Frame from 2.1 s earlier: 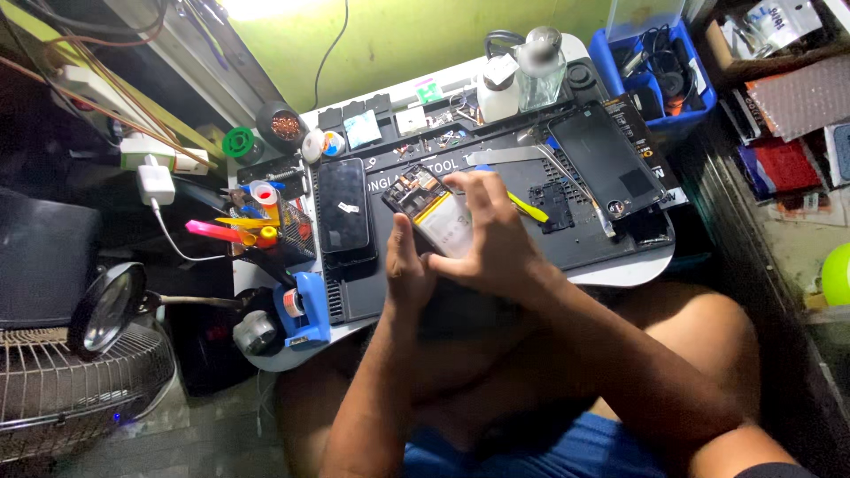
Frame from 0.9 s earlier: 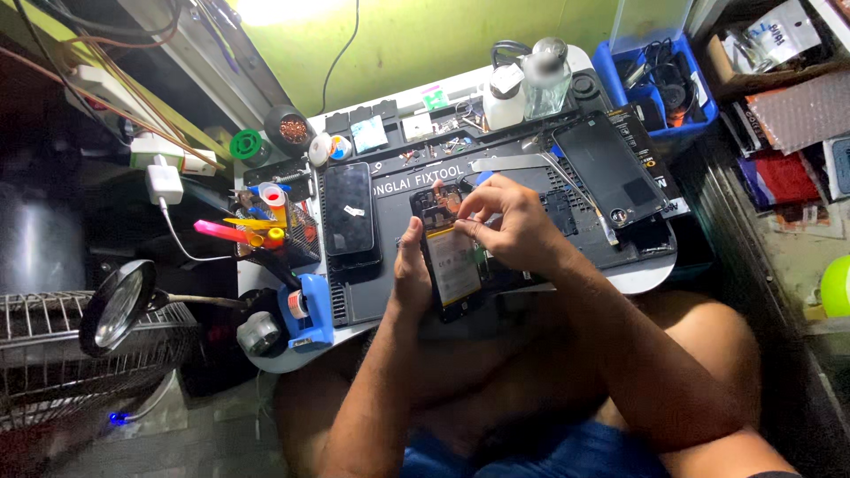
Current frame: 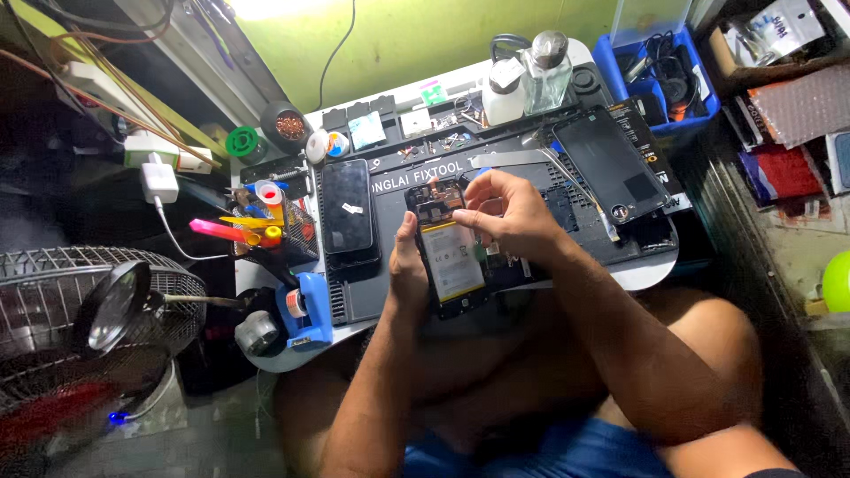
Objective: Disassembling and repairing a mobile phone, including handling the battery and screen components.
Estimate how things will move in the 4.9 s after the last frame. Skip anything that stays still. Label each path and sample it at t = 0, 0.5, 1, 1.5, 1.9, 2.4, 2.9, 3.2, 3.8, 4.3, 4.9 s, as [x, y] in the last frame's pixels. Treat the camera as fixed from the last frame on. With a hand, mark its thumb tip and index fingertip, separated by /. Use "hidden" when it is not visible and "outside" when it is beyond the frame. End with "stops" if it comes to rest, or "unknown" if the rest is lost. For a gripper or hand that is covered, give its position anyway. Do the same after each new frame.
opened black phone chassis: [448, 248] [457, 248] [454, 241] [449, 235] stops
white phone battery with yellow edges: [452, 260] [462, 256] [460, 254] [454, 240] [450, 239] [452, 238] [452, 237] [451, 236] [452, 238] [450, 243] [453, 245]
left hand: [410, 209]/[462, 212] [419, 211]/[447, 216] [453, 226]/[438, 204] [442, 214]/[421, 197] [453, 220]/[377, 185] [447, 229]/[383, 182] [442, 232]/[388, 174] [445, 231]/[429, 185] [459, 231]/[431, 189] [461, 227]/[433, 194] [476, 231]/[455, 223]
right hand: [458, 216]/[466, 202] [463, 211]/[466, 212] [457, 209]/[465, 218] [475, 213]/[464, 210] [462, 237]/[463, 210] [468, 219]/[470, 211] [468, 212]/[474, 217] [469, 214]/[475, 216] [472, 213]/[474, 217] [479, 235]/[467, 224] [464, 246]/[460, 220]

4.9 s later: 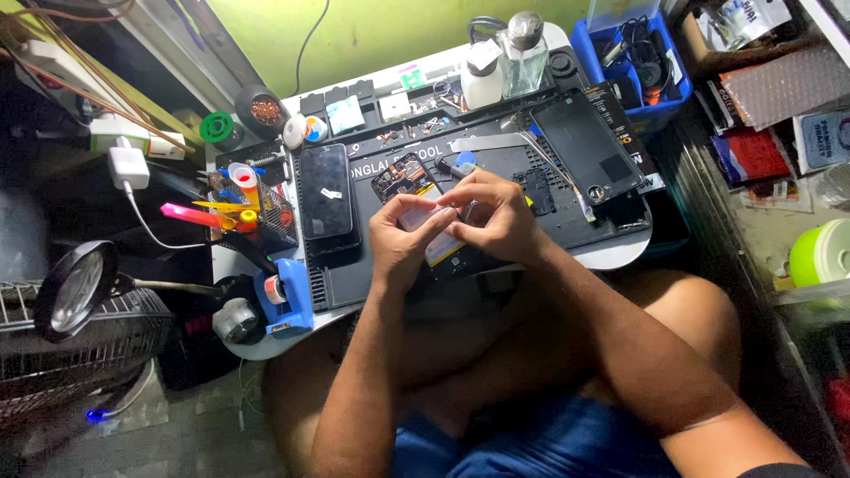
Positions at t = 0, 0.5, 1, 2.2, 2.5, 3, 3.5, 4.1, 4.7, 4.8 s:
left hand: [455, 213]/[435, 206] [452, 217]/[432, 211] [457, 213]/[440, 206] [433, 208]/[426, 185] [436, 216]/[427, 185] [439, 217]/[430, 181] [437, 218]/[427, 181] [437, 220]/[427, 182] [442, 219]/[429, 174] [442, 217]/[427, 174]
right hand: [443, 228]/[439, 202] [450, 228]/[438, 206] [448, 221]/[443, 192] [442, 211]/[439, 196] [442, 208]/[443, 198] [447, 202]/[445, 198] stops

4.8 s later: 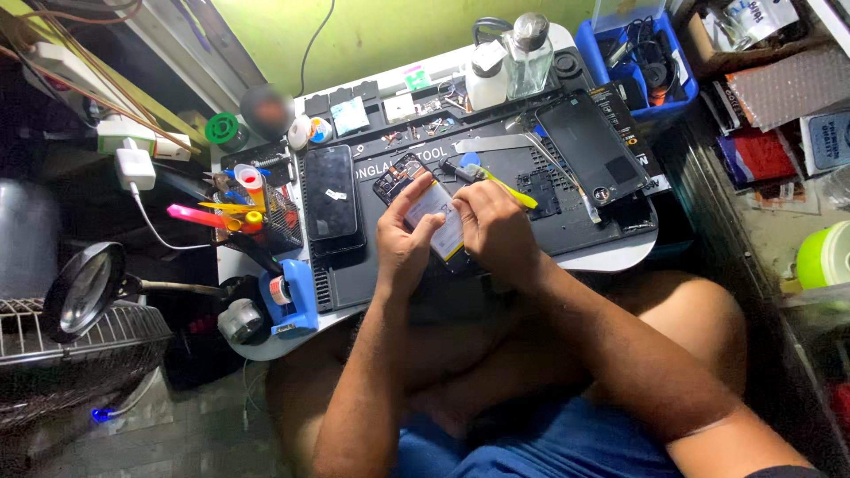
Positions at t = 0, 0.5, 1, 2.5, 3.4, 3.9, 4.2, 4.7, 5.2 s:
opened black phone chassis: [429, 212] [431, 214] [433, 216] [430, 213] [429, 214] [438, 213] [439, 213] [441, 215] [440, 227]
white phone battery with yellow edges: [436, 220] [439, 222] [443, 223] [462, 220] [472, 194] [507, 150] [506, 158] stops
left hand: [446, 218]/[431, 174] [431, 204]/[425, 169] [439, 209]/[435, 179] [399, 199]/[421, 176] [415, 199]/[424, 172] [430, 234]/[421, 171] [427, 233]/[417, 169] [419, 233]/[401, 170] [427, 210]/[427, 172]
right hand: [454, 200]/[455, 204] [456, 197]/[459, 202] [454, 202]/[454, 204] [444, 224]/[442, 192] [478, 201]/[469, 200] [516, 162]/[525, 136] [513, 171]/[522, 151] [448, 233]/[446, 191] [450, 215]/[444, 191]

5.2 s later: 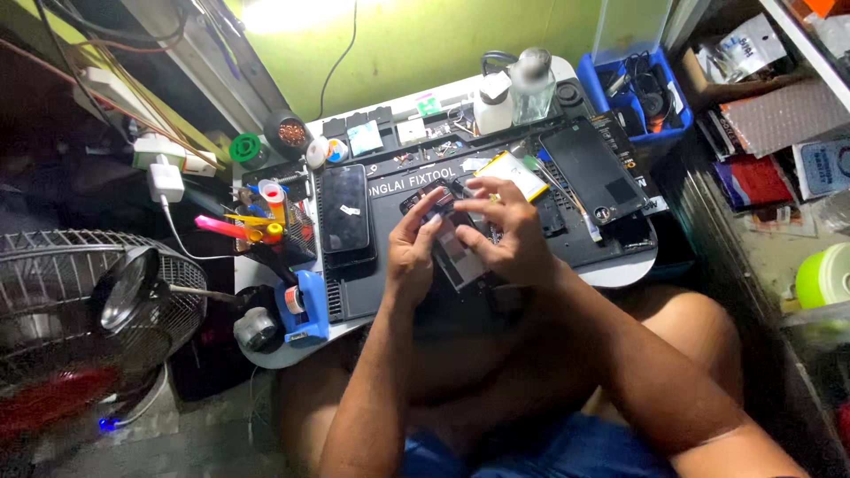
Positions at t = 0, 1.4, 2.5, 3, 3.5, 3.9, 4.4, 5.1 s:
left hand: [437, 224]/[437, 188] [447, 227]/[452, 199] [451, 233]/[430, 184] [433, 224]/[427, 185] [448, 231]/[427, 186] [444, 224]/[426, 186] [442, 240]/[424, 186] [448, 236]/[421, 183]
right hand: [459, 228]/[453, 205] [457, 243]/[460, 194] [475, 214]/[475, 184] [472, 216]/[473, 184] [462, 223]/[474, 178] [450, 247]/[460, 213] [445, 261]/[451, 233] [453, 260]/[444, 228]

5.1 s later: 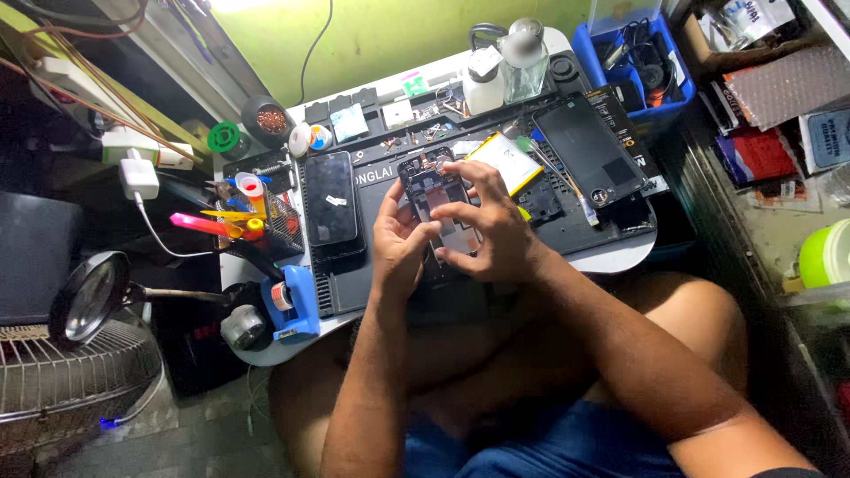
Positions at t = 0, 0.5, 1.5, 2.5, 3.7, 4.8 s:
right hand: [442, 253]/[432, 220] [438, 244]/[431, 206] [448, 225]/[450, 197] [474, 187]/[494, 191] [465, 228]/[444, 188] [463, 196]/[473, 175]

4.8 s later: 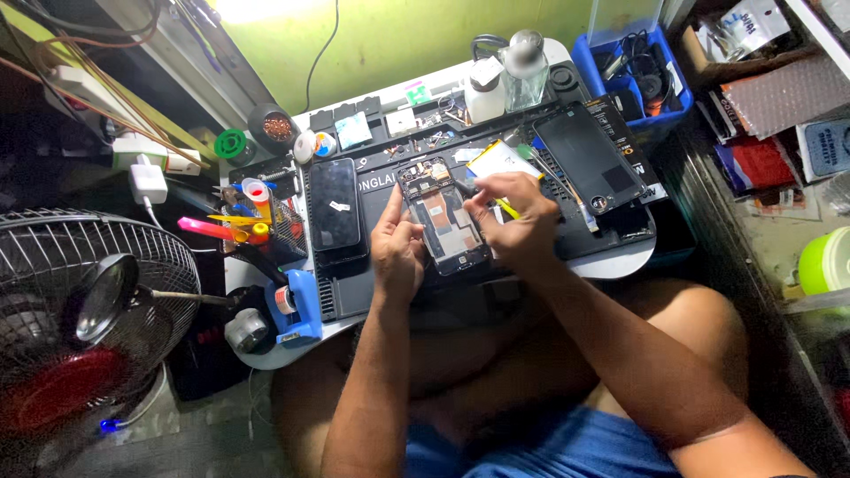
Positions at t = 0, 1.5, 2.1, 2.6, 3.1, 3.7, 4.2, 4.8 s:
left hand: [422, 230]/[401, 184] [421, 224]/[396, 176] [425, 229]/[401, 179] [424, 229]/[398, 178] [423, 229]/[398, 175] [427, 229]/[404, 177] [444, 224]/[404, 176] [435, 222]/[405, 177]
right hand: [463, 203]/[472, 183] [447, 228]/[453, 218] [456, 215]/[459, 212] [468, 197]/[472, 215] [457, 208]/[456, 183] [452, 220]/[452, 187] [444, 232]/[446, 187] [455, 217]/[447, 186]

